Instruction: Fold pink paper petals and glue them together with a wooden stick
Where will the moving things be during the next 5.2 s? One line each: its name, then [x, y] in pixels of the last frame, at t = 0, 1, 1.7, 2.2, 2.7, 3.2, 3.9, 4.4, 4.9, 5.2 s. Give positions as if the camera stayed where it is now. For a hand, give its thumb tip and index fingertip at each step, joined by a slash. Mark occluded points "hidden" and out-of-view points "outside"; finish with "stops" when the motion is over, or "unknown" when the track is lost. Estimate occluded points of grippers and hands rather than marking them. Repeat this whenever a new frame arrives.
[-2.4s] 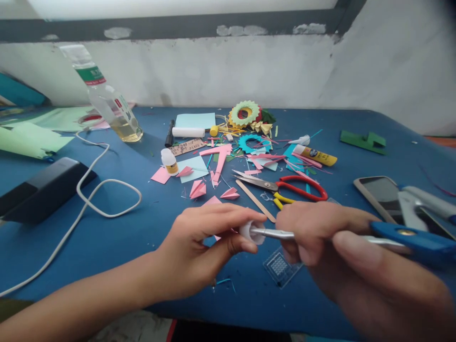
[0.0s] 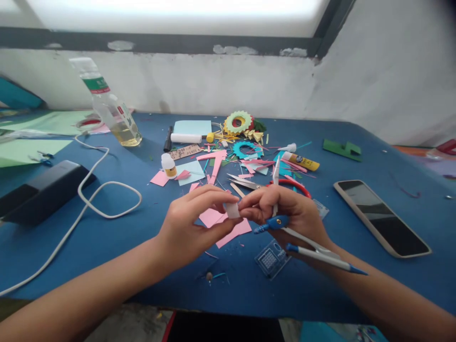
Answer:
small white plastic cap: [232, 210] [240, 212] [240, 210] [237, 205] [238, 210] [239, 214] stops
blue and silver drawing compass: [292, 231] [301, 219] [305, 219] [316, 228] [293, 241] [294, 245] [293, 252] [307, 250] [300, 246] [299, 250]
left hand: [237, 218]/[239, 206] [242, 222]/[250, 205] [241, 220]/[248, 204] [240, 215]/[243, 198] [240, 216]/[246, 204] [242, 221]/[250, 209] [243, 226]/[254, 212] [242, 223]/[255, 209] [240, 222]/[254, 210] [243, 223]/[261, 211]
right hand: [243, 213]/[270, 223] [257, 207]/[279, 212] [258, 200]/[281, 212] [261, 214]/[289, 221] [251, 215]/[271, 232] [252, 215]/[276, 231] [252, 229]/[273, 243] [256, 220]/[290, 239] [255, 216]/[282, 235] [251, 229]/[278, 239]

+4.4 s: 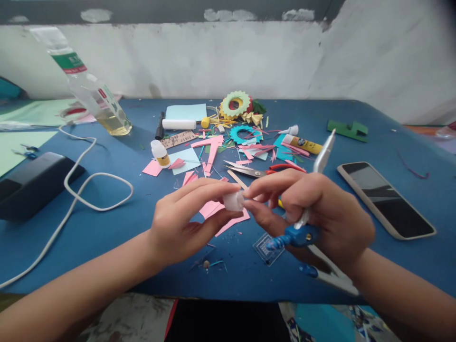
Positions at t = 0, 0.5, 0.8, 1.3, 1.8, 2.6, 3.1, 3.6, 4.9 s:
blue and silver drawing compass: [308, 239] [300, 235] [298, 239] [305, 239] [290, 241] [295, 239] [295, 237] [292, 228] [301, 216]
right hand: [251, 208]/[289, 228] [249, 203]/[280, 224] [246, 217]/[274, 228] [250, 216]/[283, 231] [262, 219]/[275, 233] [261, 224]/[279, 230] [262, 214]/[280, 230] [256, 212]/[277, 221] [256, 198]/[281, 206]

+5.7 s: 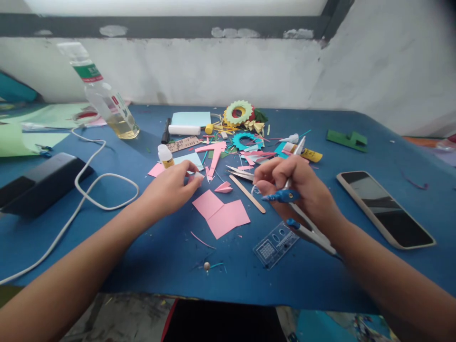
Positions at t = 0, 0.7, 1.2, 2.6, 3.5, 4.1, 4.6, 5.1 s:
small white plastic cap: [190, 175] [213, 193] [204, 201] stops
blue and silver drawing compass: [294, 202] [289, 194] [297, 188] [269, 229] [263, 232] [271, 228] [275, 223] [280, 224]
folded pink paper petal: hidden hidden [194, 180] [220, 196] [214, 203] [213, 199] stops
left hand: [204, 177]/[197, 176] [216, 194]/[214, 192] [202, 184]/[198, 183] [229, 204]/[225, 186] [229, 205]/[229, 205] [229, 202]/[228, 200] stops
right hand: [260, 185]/[279, 193] [256, 182]/[275, 183] [256, 175]/[285, 176] [239, 211]/[254, 221] [237, 217]/[250, 227] [237, 212]/[258, 221] [238, 208]/[262, 217] [243, 206]/[267, 217]

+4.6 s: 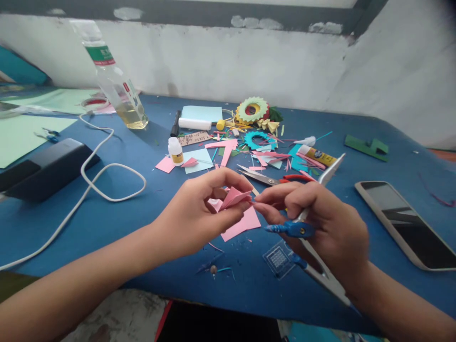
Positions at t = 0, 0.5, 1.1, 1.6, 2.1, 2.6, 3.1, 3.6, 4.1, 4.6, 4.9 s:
blue and silver drawing compass: [305, 234] [310, 235] [325, 236] [310, 245] [310, 243] [300, 239] [295, 240] [294, 242] [314, 239] [301, 231] [285, 219]
folded pink paper petal: [234, 198] [235, 198] [236, 191] [241, 198] [243, 200] [242, 198] [238, 199] [235, 200] [235, 201] [233, 193] [230, 187]
left hand: [254, 205]/[250, 197] [251, 203]/[249, 199] [250, 199]/[246, 188] [252, 209]/[252, 195] [252, 213]/[255, 198] [255, 209]/[254, 197] [248, 205]/[252, 199] [247, 204]/[251, 201] [244, 205]/[252, 200] [250, 201]/[250, 195] [236, 194]/[249, 188]
right hand: [258, 211]/[288, 224] [263, 209]/[294, 225] [271, 207]/[309, 227] [264, 216]/[295, 238] [265, 210]/[297, 235] [262, 211]/[288, 235] [258, 212]/[282, 230] [261, 213]/[278, 229] [275, 205]/[299, 227] [265, 205]/[284, 219] [255, 203]/[269, 208]

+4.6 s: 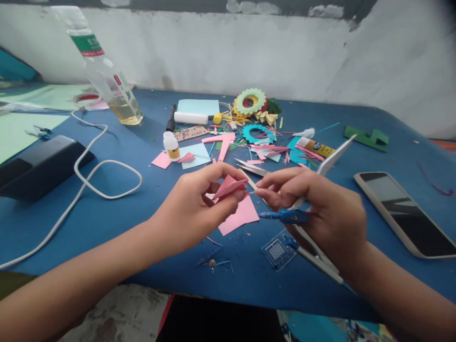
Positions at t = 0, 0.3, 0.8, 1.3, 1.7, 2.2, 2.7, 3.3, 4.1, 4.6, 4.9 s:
blue and silver drawing compass: [297, 222] [282, 211] [340, 210] [287, 205] [284, 199] [291, 187] [299, 175] stops
folded pink paper petal: [229, 187] [226, 181] [226, 186] [224, 176] [215, 165] [219, 171] [221, 174] [226, 175] [239, 180] [240, 186] [243, 190]
flat wooden craft stick: [251, 182] [251, 182] [251, 182] [251, 182] [251, 182] [260, 183] [241, 185] [246, 183] hidden hidden hidden
left hand: [246, 194]/[246, 188] [232, 187]/[246, 181] [242, 190]/[243, 174] [238, 184]/[237, 167] [232, 171]/[229, 160] [234, 180]/[234, 168] [236, 183]/[234, 170] [238, 187]/[235, 172] [238, 173]/[238, 167] [242, 178]/[238, 172] [241, 177]/[240, 172]
right hand: [261, 198]/[281, 212] [252, 196]/[266, 201] [292, 180]/[272, 196] [254, 187]/[265, 189] [273, 181]/[272, 180] [265, 181]/[256, 181] [251, 186]/[242, 184] [241, 186]/[242, 190] [247, 183]/[242, 203] [254, 190]/[257, 210] [258, 192]/[260, 213]

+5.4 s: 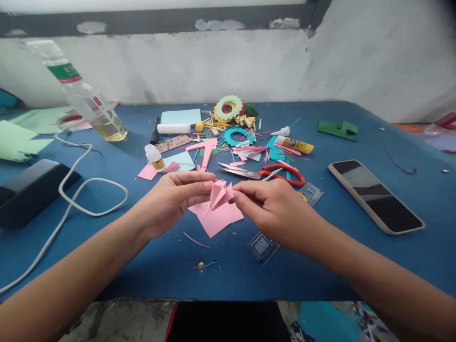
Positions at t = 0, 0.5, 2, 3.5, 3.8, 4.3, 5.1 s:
folded pink paper petal: [220, 194] [213, 197] [205, 194] [221, 200] [192, 170] hidden hidden
flat wooden craft stick: hidden hidden [225, 187] [248, 187] [241, 184] [234, 181] [235, 184]
left hand: [216, 187]/[215, 180] [214, 185]/[211, 180] [210, 182]/[211, 178] [197, 212]/[215, 220] [194, 177]/[193, 175] [199, 203]/[194, 202] [213, 211]/[209, 190]
right hand: [231, 194]/[235, 213] [227, 203]/[231, 222] [232, 195]/[233, 205] [224, 208]/[228, 209] [240, 166]/[232, 187] [231, 190]/[238, 197] [239, 197]/[233, 206]

